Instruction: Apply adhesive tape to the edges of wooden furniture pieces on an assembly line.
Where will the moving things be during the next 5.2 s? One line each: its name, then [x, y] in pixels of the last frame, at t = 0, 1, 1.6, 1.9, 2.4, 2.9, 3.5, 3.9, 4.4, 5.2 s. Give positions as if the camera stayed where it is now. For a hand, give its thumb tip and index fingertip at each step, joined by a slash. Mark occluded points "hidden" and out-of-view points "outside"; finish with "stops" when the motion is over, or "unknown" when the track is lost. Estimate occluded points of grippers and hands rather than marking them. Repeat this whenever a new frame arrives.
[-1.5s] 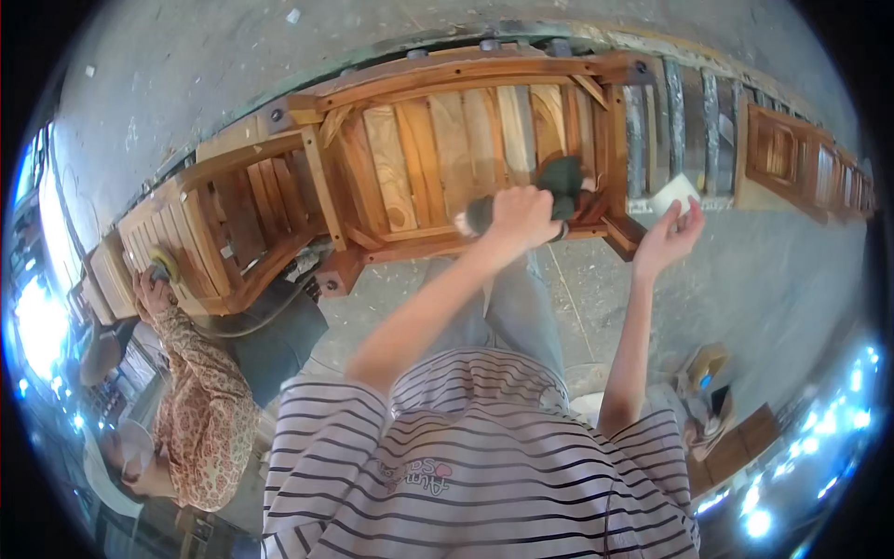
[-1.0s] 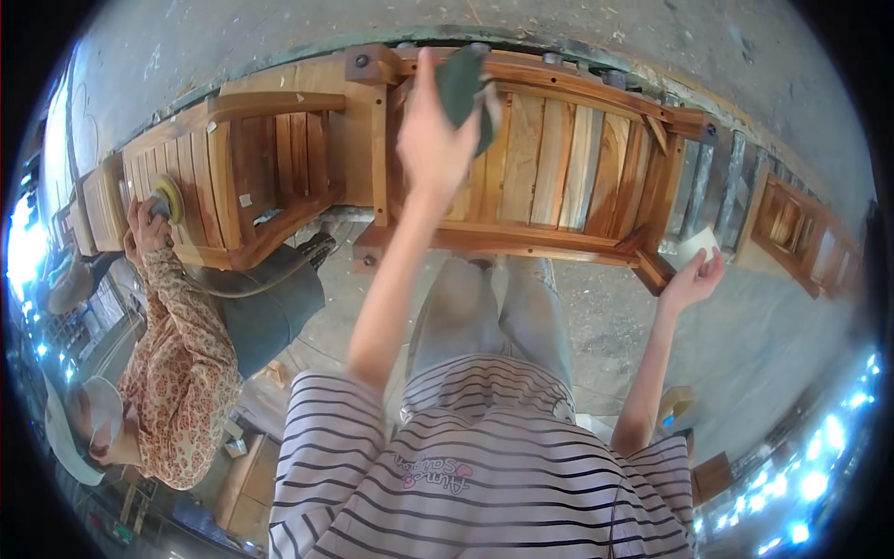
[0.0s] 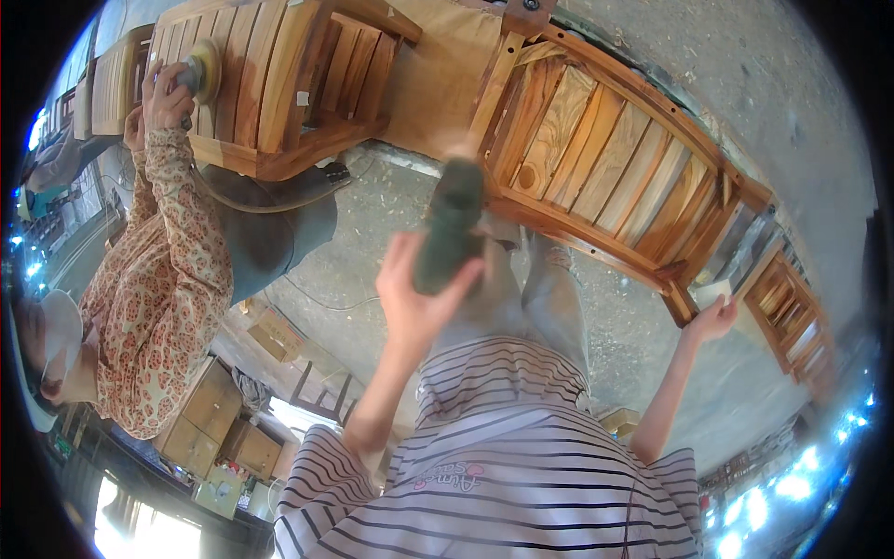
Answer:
wooden slatted side table: [603, 157] [603, 157] [565, 214] [540, 228] [540, 219] [539, 220] [546, 178] stops
dark green cloth: [451, 226] [487, 99] [377, 248] [321, 146] [349, 159] [374, 90] [405, 25] outside [649, 97] [519, 245]
roll of masking tape: [712, 295] [702, 269] [638, 330] [611, 329] [625, 304] [643, 271] [643, 221] [662, 234] [683, 249] [659, 284]
left hand: [478, 260]/[448, 229] [516, 145]/[519, 116] [403, 254]/[397, 233] [351, 189]/[343, 177] [403, 190]/[383, 186] [421, 162]/[399, 171] [444, 127]/[420, 134] outside [731, 166]/[719, 155] [553, 285]/[549, 282]
right hand: [723, 295]/[731, 296] [710, 270]/[720, 263] [632, 335]/[642, 332] [613, 333]/[619, 327] [610, 323]/[618, 315] [682, 248]/[663, 246] [683, 218]/[669, 215] [689, 226]/[682, 228] [693, 263]/[693, 260] [666, 292]/[668, 288]

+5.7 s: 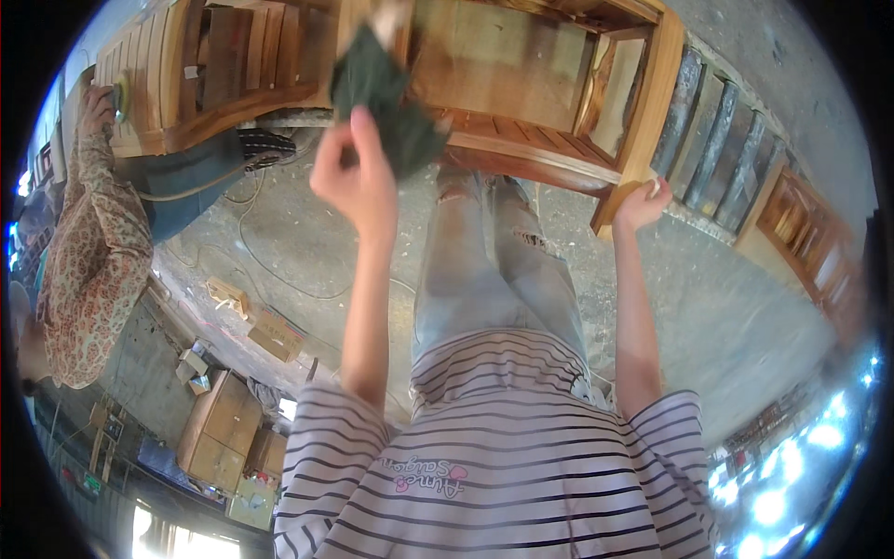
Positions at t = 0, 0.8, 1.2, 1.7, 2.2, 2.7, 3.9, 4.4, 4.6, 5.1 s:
dark green cloth: [384, 105] [526, 75] stops
roll of masking tape: [654, 187] [662, 196] [661, 202] [601, 235] [515, 287] [486, 311] [480, 289] [489, 271] [499, 256] [500, 229]
left hand: [373, 114]/[379, 134] [531, 160]/[533, 151] [569, 165]/[563, 151] [561, 161]/[564, 152] [521, 280]/[528, 263] [490, 299]/[493, 296] [474, 275]/[476, 267] [487, 246]/[485, 240] [493, 234]/[491, 230] [487, 215]/[487, 214]
right hand: [653, 182]/[659, 179] [665, 199]/[675, 195] [662, 209]/[673, 204] [606, 242]/[614, 230] [522, 287]/[533, 265] [490, 309]/[503, 284] [484, 273]/[487, 272] [494, 251]/[497, 255] [504, 239]/[505, 243] [501, 221]/[504, 226]

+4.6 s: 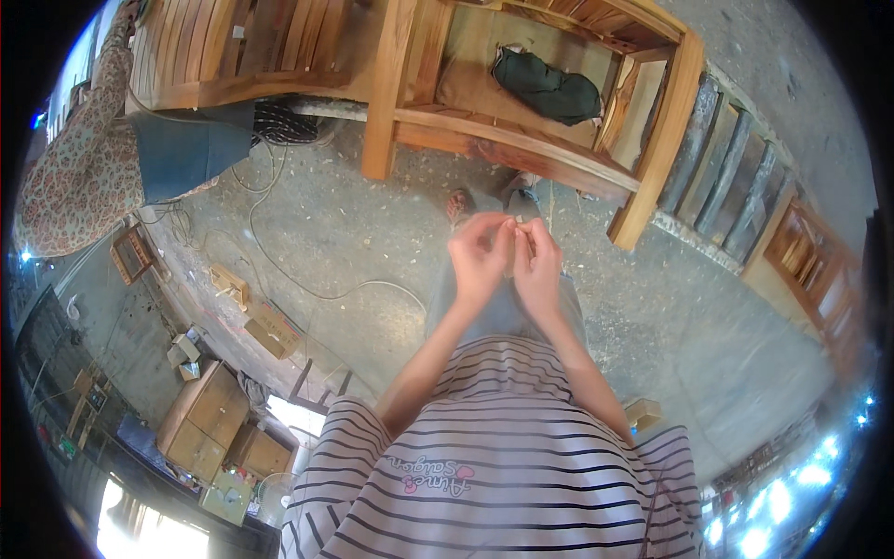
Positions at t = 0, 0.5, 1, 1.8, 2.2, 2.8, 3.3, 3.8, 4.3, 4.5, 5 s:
roll of masking tape: [513, 249] [518, 217] [498, 211] [479, 71] [500, 72] [612, 112] [635, 128] [741, 48] hidden hidden hidden
left hand: [509, 226]/[506, 222] [506, 202]/[506, 201] [379, 115]/[378, 112] [407, 107]/[394, 88] [409, 108]/[393, 84] outside [614, 47]/[605, 31] unknown
right hand: [518, 232]/[520, 237] [519, 208]/[521, 214] [510, 204]/[511, 209] [485, 73]/[492, 59] [503, 76]/[512, 61] [615, 119]/[627, 107] [637, 137]/[647, 125] [744, 91]/[757, 64] unknown

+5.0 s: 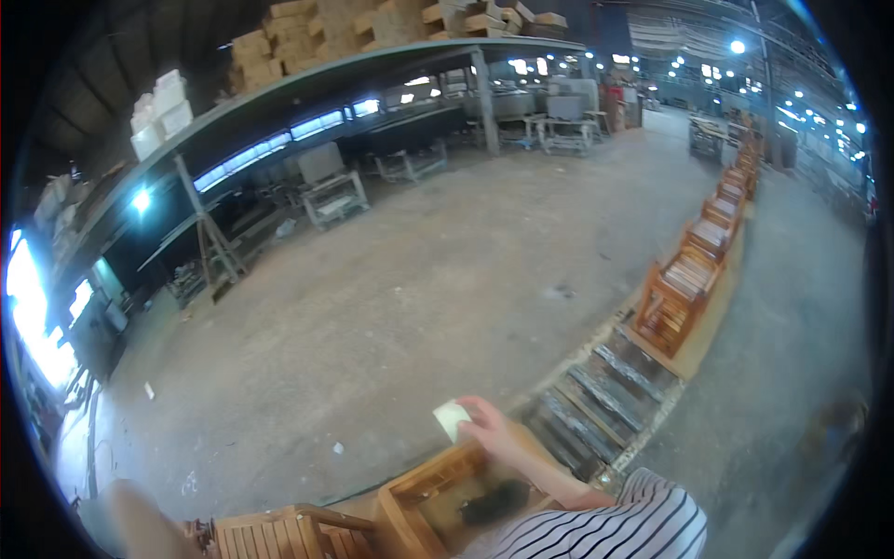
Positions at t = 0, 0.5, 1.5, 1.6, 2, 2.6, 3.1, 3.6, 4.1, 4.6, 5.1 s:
wooden slatted side table: [461, 503] [461, 503] [461, 503] [461, 503] [461, 503] [461, 503] [461, 503] [461, 503] [463, 512] [493, 511] [444, 517]
roll of masking tape: [453, 419] [446, 426] [393, 468] [384, 474] [366, 491] [324, 495] [399, 531] [425, 525] [395, 542] [461, 510] [447, 494]
small piece of masking tape: hidden hidden hidden hidden hidden hidden [394, 518] outside outside [377, 548] [364, 533]
left hand: [215, 467]/[207, 429] [167, 415]/[164, 377] outside [342, 555]/[340, 542] [369, 501]/[359, 486] [337, 516]/[331, 514] [393, 526]/[388, 529] outside outside [418, 543]/[435, 543] [351, 546]/[374, 546]
right hand: [462, 425]/[460, 403] [452, 431]/[448, 406] [408, 472]/[398, 450] [399, 481]/[388, 456] [386, 504]/[370, 481] [345, 502]/[334, 490] [399, 526]/[400, 526] [421, 522]/[428, 521] [385, 525]/[401, 527] [468, 456]/[466, 479] [454, 435]/[439, 458]

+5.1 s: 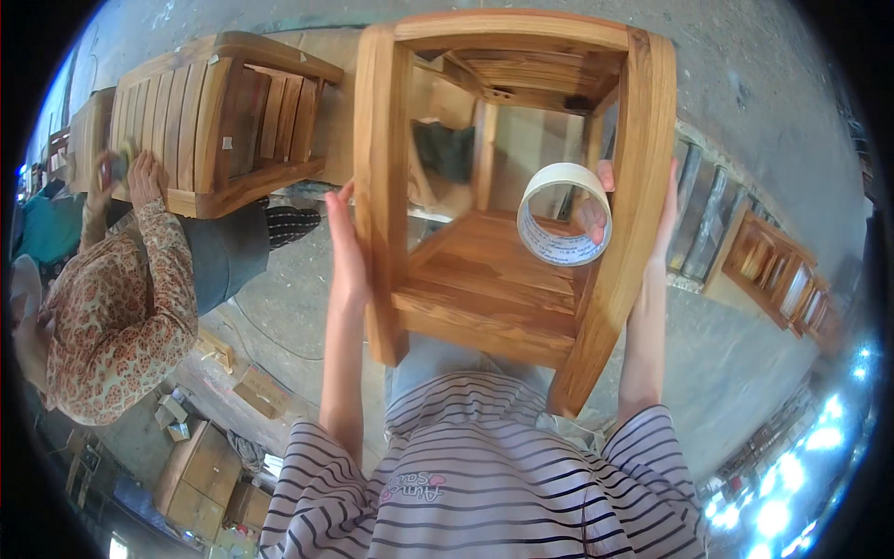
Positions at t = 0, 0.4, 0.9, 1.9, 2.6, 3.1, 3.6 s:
wooden slatted side table: [506, 203] [525, 198] [520, 205] [496, 215] stops
roll of masking tape: [564, 214] [570, 220] [605, 234] [662, 261] [621, 268] [628, 269] [613, 302]
small piece of masking tape: [366, 152] [366, 127] [464, 196] [628, 341] [552, 308] [568, 267] [599, 279]
left hand: [329, 194]/[365, 179] [381, 161]/[349, 136] [542, 21]/outside [591, 361]/[626, 336] [541, 310]/[547, 295] [557, 331]/[569, 296] [536, 307]/[577, 276]
right hand: [671, 166]/[613, 157] [650, 185]/[610, 198] [639, 204]/[626, 199] [684, 268]/[687, 258] [591, 278]/[623, 264] [598, 281]/[630, 266] [583, 312]/[625, 296]

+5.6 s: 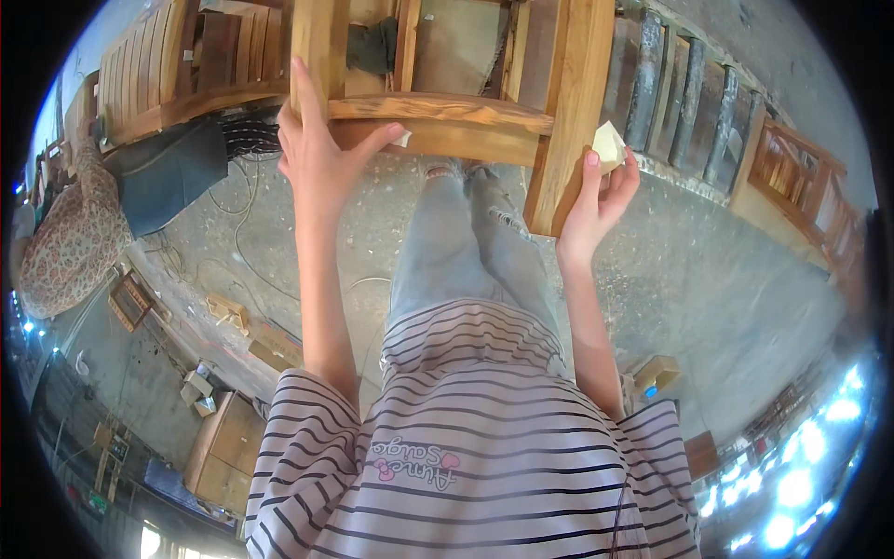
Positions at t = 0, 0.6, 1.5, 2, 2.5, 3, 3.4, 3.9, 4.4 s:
roll of masking tape: [608, 147] [683, 214] [795, 355] [753, 312] [699, 358] [713, 368] [677, 337] [706, 307] [704, 295]
left hand: [407, 136]/[301, 62] [533, 254]/[534, 219] [743, 395]/[765, 410] [752, 328]/[760, 323] [741, 342]/[752, 353] [735, 374]/[744, 376] unknown
right hand: [592, 155]/[622, 148] [682, 245]/[712, 218] [736, 370]/[817, 340] [723, 322]/[724, 318] [715, 341]/[712, 331] [718, 358]/[717, 351] [699, 345]/[696, 333] [729, 319]/[726, 305] [727, 312]/[726, 297]

